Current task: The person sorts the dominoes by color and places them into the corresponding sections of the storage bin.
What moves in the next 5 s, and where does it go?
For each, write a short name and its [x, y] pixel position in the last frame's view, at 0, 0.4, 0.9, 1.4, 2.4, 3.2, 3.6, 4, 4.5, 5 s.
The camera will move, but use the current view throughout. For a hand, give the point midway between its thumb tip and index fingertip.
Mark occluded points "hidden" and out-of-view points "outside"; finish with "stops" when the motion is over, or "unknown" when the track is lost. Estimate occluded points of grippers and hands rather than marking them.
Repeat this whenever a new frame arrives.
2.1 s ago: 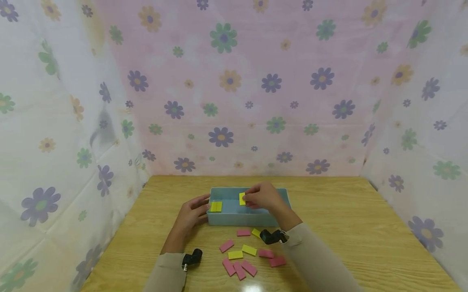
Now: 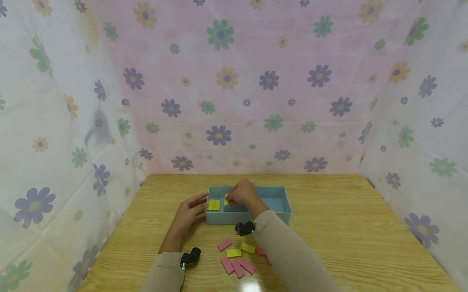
right hand: [231, 199] [231, 199] [231, 198] [229, 195] [227, 195] [224, 197] [225, 192] [234, 196] [250, 206] [256, 217]

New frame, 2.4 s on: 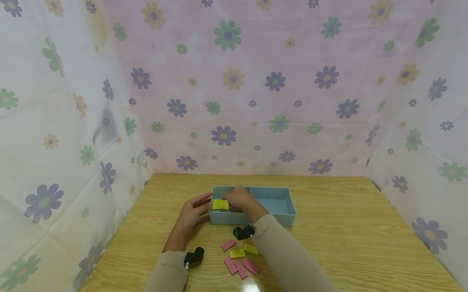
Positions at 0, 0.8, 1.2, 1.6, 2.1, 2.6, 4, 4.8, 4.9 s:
yellow domino: [261, 234] [261, 234] [261, 234] [261, 234] [261, 234] [261, 234] [261, 235] [268, 238] [269, 238]
right hand: [231, 195] [228, 197] [229, 193] [239, 197] [255, 207] [261, 218] [267, 236] [273, 241] [274, 241]

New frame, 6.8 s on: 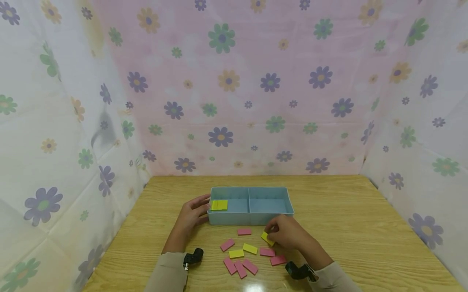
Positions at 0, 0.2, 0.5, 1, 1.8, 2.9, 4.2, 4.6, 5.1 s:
yellow domino: [268, 238] [268, 239] [267, 238] [265, 232] [257, 214] [242, 202] [236, 198] stops
right hand: [271, 238] [272, 238] [272, 237] [269, 230] [262, 211] [247, 199] [240, 197] stops

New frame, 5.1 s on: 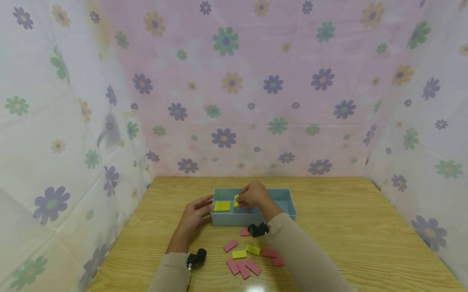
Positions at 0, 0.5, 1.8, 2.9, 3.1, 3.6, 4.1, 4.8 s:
yellow domino: [238, 200] [237, 201] [239, 210] [232, 207] stops
right hand: [241, 200] [240, 199] [239, 204] [237, 199] [237, 199] [236, 201] [237, 198] [252, 213]

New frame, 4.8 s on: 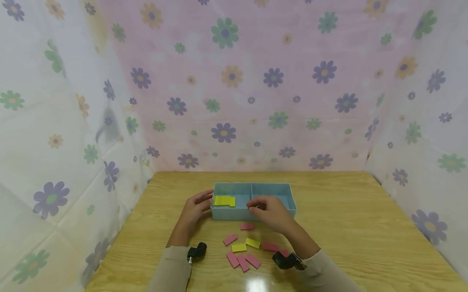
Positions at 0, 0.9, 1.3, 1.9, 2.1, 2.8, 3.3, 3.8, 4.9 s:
yellow domino: [253, 243] [253, 243] [251, 242] [251, 242] [252, 242] [254, 239] [253, 235] [250, 229] [248, 208]
right hand: [251, 208] [255, 234] [253, 245] [253, 245] [253, 245] [255, 239] [254, 235] [254, 227] [253, 205]

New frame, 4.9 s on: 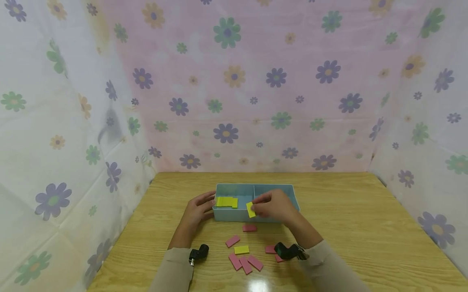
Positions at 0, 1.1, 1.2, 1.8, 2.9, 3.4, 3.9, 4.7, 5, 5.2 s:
yellow domino: [251, 209] [247, 195] [246, 194] [244, 195] [242, 197] [242, 196] [243, 197] [242, 206] stops
right hand: [256, 206] [251, 192] [250, 192] [248, 193] [246, 195] [246, 195] [247, 195] [247, 195] [247, 195] [243, 196]

